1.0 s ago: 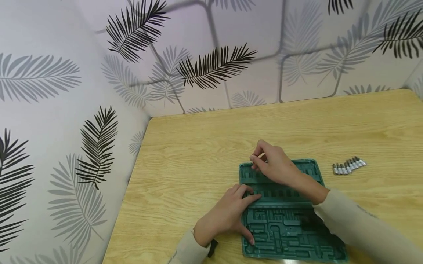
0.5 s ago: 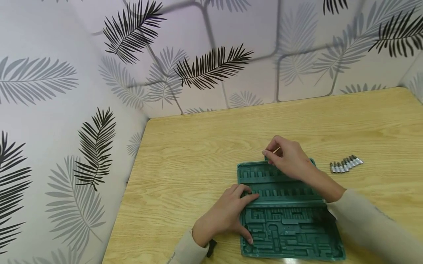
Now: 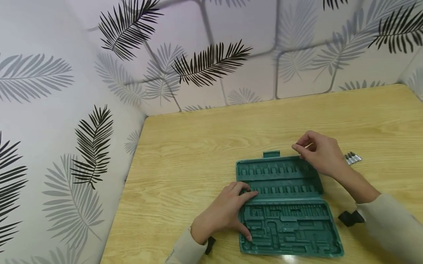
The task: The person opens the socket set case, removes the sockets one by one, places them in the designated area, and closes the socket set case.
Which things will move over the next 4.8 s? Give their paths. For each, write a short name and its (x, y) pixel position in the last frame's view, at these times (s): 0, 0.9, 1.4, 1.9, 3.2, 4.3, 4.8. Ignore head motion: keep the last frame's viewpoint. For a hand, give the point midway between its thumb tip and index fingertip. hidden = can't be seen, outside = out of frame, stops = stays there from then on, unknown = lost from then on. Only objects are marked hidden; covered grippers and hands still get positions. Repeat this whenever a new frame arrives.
green plastic socket set case: (285, 203) (285, 203) (285, 203) (285, 203) (285, 203) (282, 197) (280, 185)
small silver bit socket: (294, 148) (337, 153) (360, 155) (357, 155) hidden (363, 155) (363, 155)
right hand: (290, 146) (344, 146) (350, 148) (348, 150) (338, 153) (304, 157) (307, 144)

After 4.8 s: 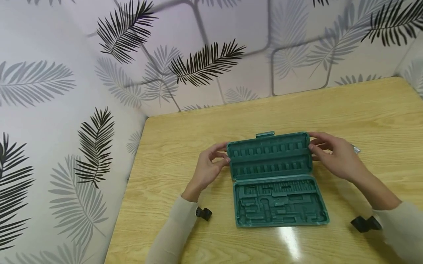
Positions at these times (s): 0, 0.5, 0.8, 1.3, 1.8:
left hand: (230, 149) (229, 165) (231, 180) (240, 193) (241, 185)
right hand: (302, 139) (308, 157) (306, 176) (305, 189) (290, 187)

